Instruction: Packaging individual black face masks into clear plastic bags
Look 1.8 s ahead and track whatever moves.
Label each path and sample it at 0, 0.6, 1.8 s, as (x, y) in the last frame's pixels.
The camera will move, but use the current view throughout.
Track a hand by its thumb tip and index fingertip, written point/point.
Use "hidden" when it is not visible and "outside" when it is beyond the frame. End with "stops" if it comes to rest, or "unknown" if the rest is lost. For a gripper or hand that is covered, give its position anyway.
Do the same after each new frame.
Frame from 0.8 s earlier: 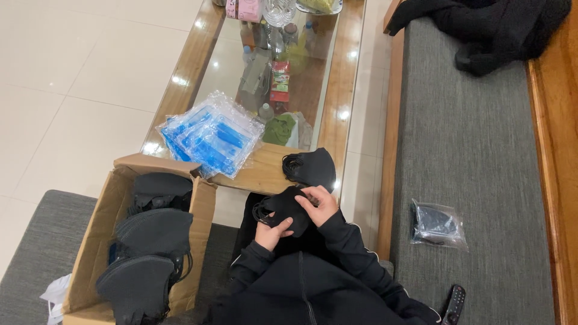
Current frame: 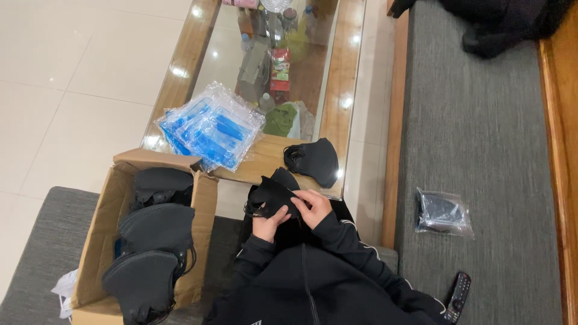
single black face mask: (278, 195) (303, 160) (310, 157)
left hand: (289, 206)/(278, 195) (276, 205)/(265, 198) (284, 205)/(273, 197)
right hand: (293, 196)/(292, 192) (314, 175)/(318, 172) (308, 177)/(314, 157)

